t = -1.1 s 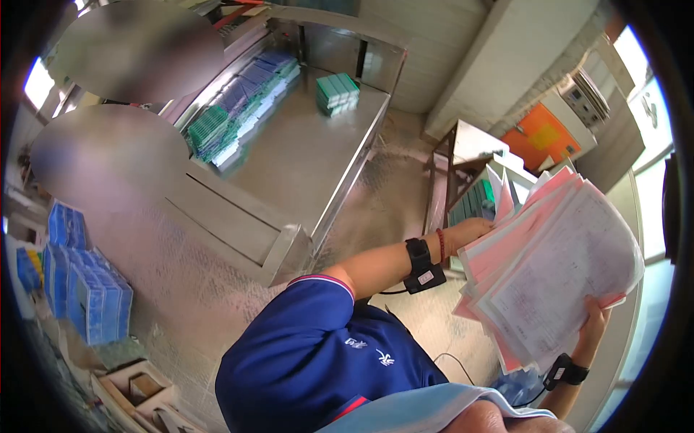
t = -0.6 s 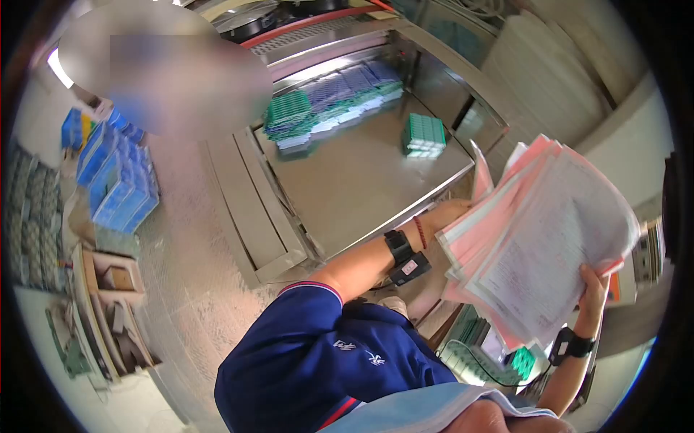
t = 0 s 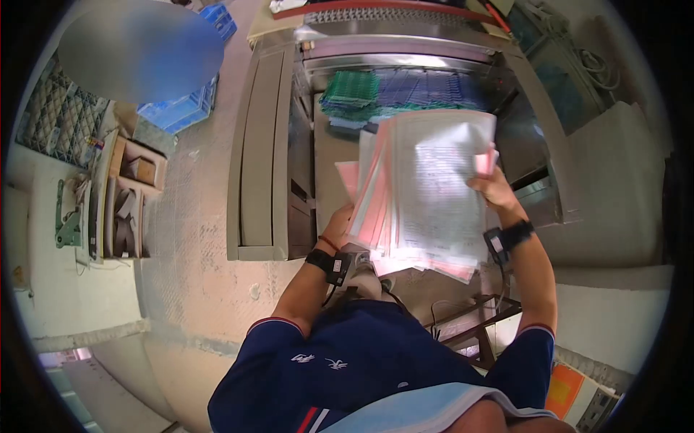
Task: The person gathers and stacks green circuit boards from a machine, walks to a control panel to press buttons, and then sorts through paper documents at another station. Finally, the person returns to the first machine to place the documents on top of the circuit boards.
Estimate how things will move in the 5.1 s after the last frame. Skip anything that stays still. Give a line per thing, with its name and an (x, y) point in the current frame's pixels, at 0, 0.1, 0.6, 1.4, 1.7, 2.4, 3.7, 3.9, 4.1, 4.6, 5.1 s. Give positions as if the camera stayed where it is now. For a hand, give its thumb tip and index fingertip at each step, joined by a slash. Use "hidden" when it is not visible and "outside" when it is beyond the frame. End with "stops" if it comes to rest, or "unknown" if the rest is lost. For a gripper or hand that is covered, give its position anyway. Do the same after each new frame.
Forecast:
stack of white and pink paper documents: (425, 189) (401, 189) (379, 203) (382, 200) (373, 190) (408, 199) (415, 204) (411, 204) (414, 203) (415, 194) (583, 198)
left hand: (359, 210)/(368, 208) (349, 214)/(357, 212) (334, 214)/(331, 218) (365, 215)/(363, 213) (363, 211)/(362, 206) (375, 166)/(362, 153) (378, 199)/(371, 186) (373, 177)/(370, 161) (376, 189)/(376, 169) (370, 177)/(367, 173) (428, 163)/(431, 153)
right hand: (471, 184)/(466, 170) (434, 175)/(429, 166) (422, 201)/(430, 193) (415, 216)/(415, 209) (439, 212)/(442, 210) (441, 245)/(438, 245) (462, 225)/(462, 214) (466, 226)/(466, 217) (459, 217)/(459, 208) (456, 222)/(455, 213) (591, 250)/(591, 248)

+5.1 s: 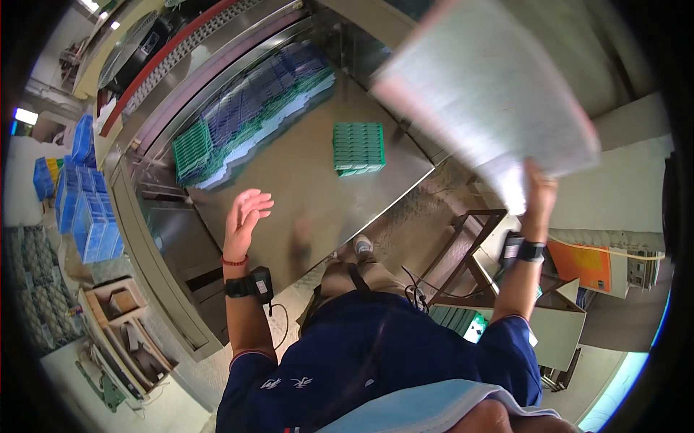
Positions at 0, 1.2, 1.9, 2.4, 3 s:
stack of white and pink paper documents: (486, 100) (482, 175) (497, 334) outside (523, 387)
left hand: (255, 209)/(257, 192) (335, 201)/(336, 198) (397, 291)/(398, 288) (435, 332)/(434, 329) (456, 367)/(453, 364)
right hand: (529, 161)/(530, 154) (481, 184)/(484, 188) (480, 376)/(486, 366) outside (513, 406)/(514, 402)

